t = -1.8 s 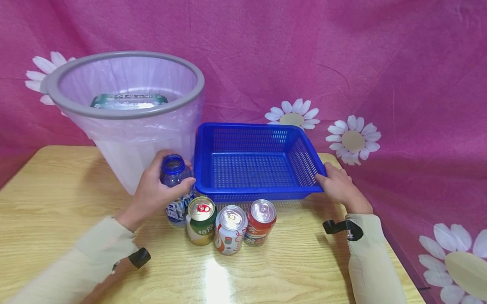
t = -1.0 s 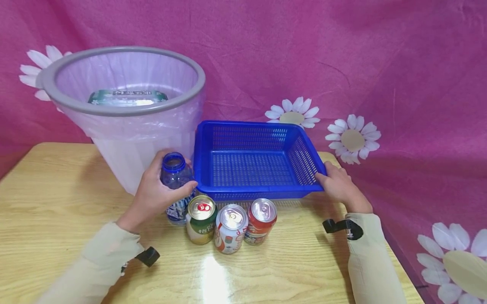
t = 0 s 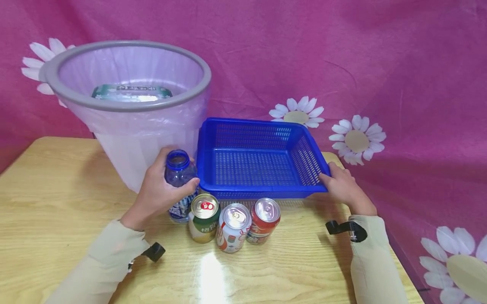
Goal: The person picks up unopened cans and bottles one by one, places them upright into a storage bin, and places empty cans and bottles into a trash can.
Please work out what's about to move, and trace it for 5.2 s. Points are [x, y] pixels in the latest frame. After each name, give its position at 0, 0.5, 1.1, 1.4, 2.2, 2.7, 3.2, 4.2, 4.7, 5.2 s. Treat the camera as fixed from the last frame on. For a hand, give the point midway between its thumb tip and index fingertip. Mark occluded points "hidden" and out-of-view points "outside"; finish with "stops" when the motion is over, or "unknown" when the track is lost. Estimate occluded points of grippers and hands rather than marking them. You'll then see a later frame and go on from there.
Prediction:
clear plastic bottle with blue label: [181, 187] [181, 187] [181, 187] [181, 187] [180, 186] [177, 185] [173, 182] stops

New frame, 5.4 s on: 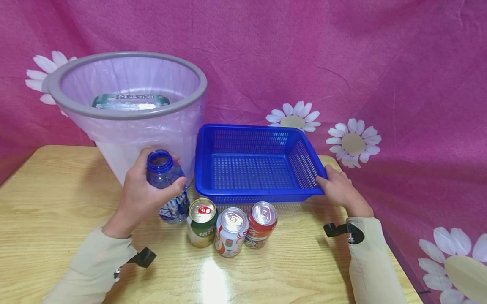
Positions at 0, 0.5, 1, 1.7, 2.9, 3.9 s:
clear plastic bottle with blue label: [168, 187] [168, 186] [168, 186] [167, 186] [154, 183] [126, 182]

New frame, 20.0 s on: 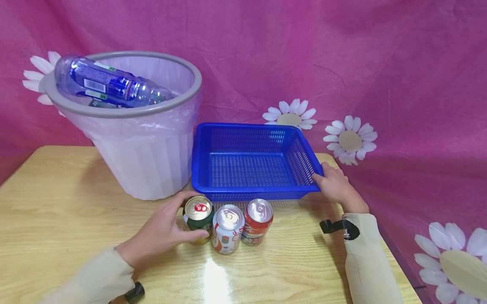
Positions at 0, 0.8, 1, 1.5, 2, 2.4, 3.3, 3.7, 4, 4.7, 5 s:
green and gold can: [199, 220] [198, 219] [199, 219] [198, 220] [197, 221] [197, 221] [197, 221] [195, 219] [193, 216] [191, 209] [191, 203]
left hand: [209, 210] [214, 212] [215, 211] [215, 212] [215, 212] [215, 212] [215, 213] [213, 210] [211, 208] [209, 200] [209, 194]

